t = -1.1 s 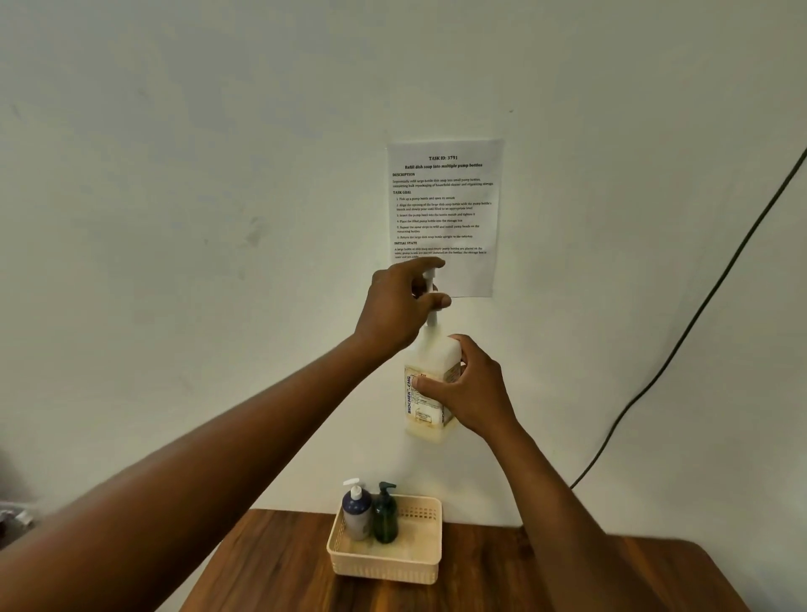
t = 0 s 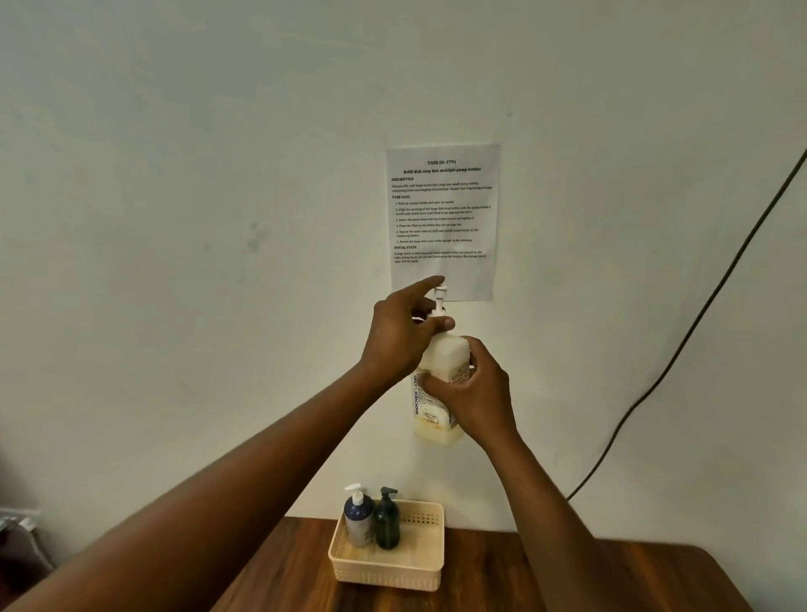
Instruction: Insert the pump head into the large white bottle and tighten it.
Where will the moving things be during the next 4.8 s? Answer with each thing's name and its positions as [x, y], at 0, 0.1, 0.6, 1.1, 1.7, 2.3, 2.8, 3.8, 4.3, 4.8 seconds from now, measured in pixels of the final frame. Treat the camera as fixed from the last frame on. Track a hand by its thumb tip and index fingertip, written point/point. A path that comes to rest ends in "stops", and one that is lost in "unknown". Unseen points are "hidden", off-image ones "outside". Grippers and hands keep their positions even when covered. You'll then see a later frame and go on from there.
large white bottle: [441, 385] [444, 381] [445, 377] [444, 372] [448, 371] [446, 378] [449, 373] [455, 369] [448, 384] [445, 387]
white pump head: [439, 307] [446, 302] [442, 294] [446, 282] [446, 281] [447, 285] [449, 283] [450, 278] [445, 290] [442, 290]
left hand: [451, 318]/[439, 276] [445, 300]/[426, 265] [455, 310]/[442, 308] [456, 295]/[451, 294] [444, 299]/[459, 291] [438, 299]/[462, 298] [449, 295]/[455, 292] [446, 290]/[463, 289] [448, 307]/[456, 306] [445, 307]/[459, 302]
right hand: [420, 372]/[451, 343] [423, 368]/[453, 341] [422, 361]/[456, 331] [426, 356]/[455, 329] [431, 356]/[456, 328] [431, 361]/[448, 326] [433, 356]/[454, 325] [438, 355]/[459, 320] [432, 366]/[449, 332] [433, 369]/[440, 330]

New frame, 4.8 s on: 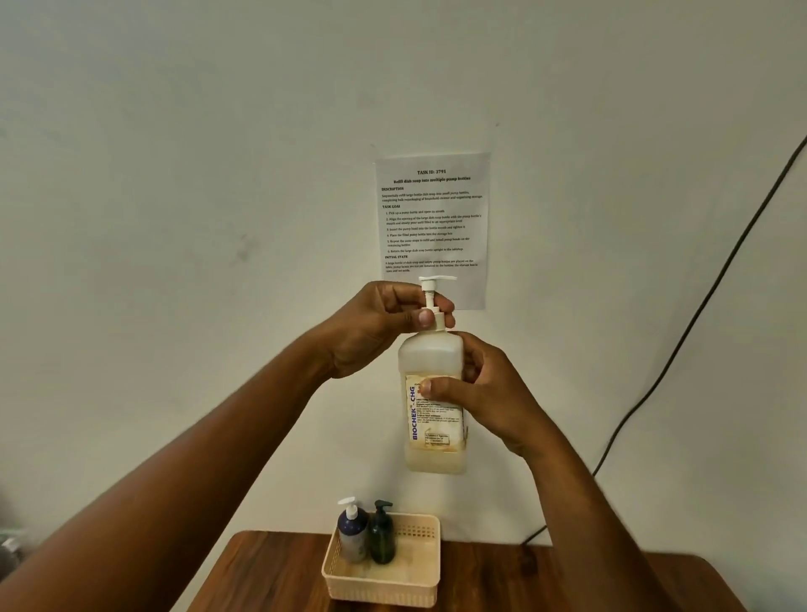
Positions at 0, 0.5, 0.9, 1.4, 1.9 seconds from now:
large white bottle: [434, 400] [472, 415] [500, 452] [504, 494] [507, 520]
white pump head: [430, 300] [477, 350] [502, 403] [504, 463] [509, 496]
left hand: [433, 318]/[447, 312] [430, 363]/[410, 326] [457, 439]/[437, 386] [456, 496]/[438, 446] [446, 523]/[430, 479]
right hand: [421, 382]/[429, 341] [459, 417]/[476, 372] [490, 457]/[503, 416] [496, 507]/[506, 465] [506, 532]/[513, 494]

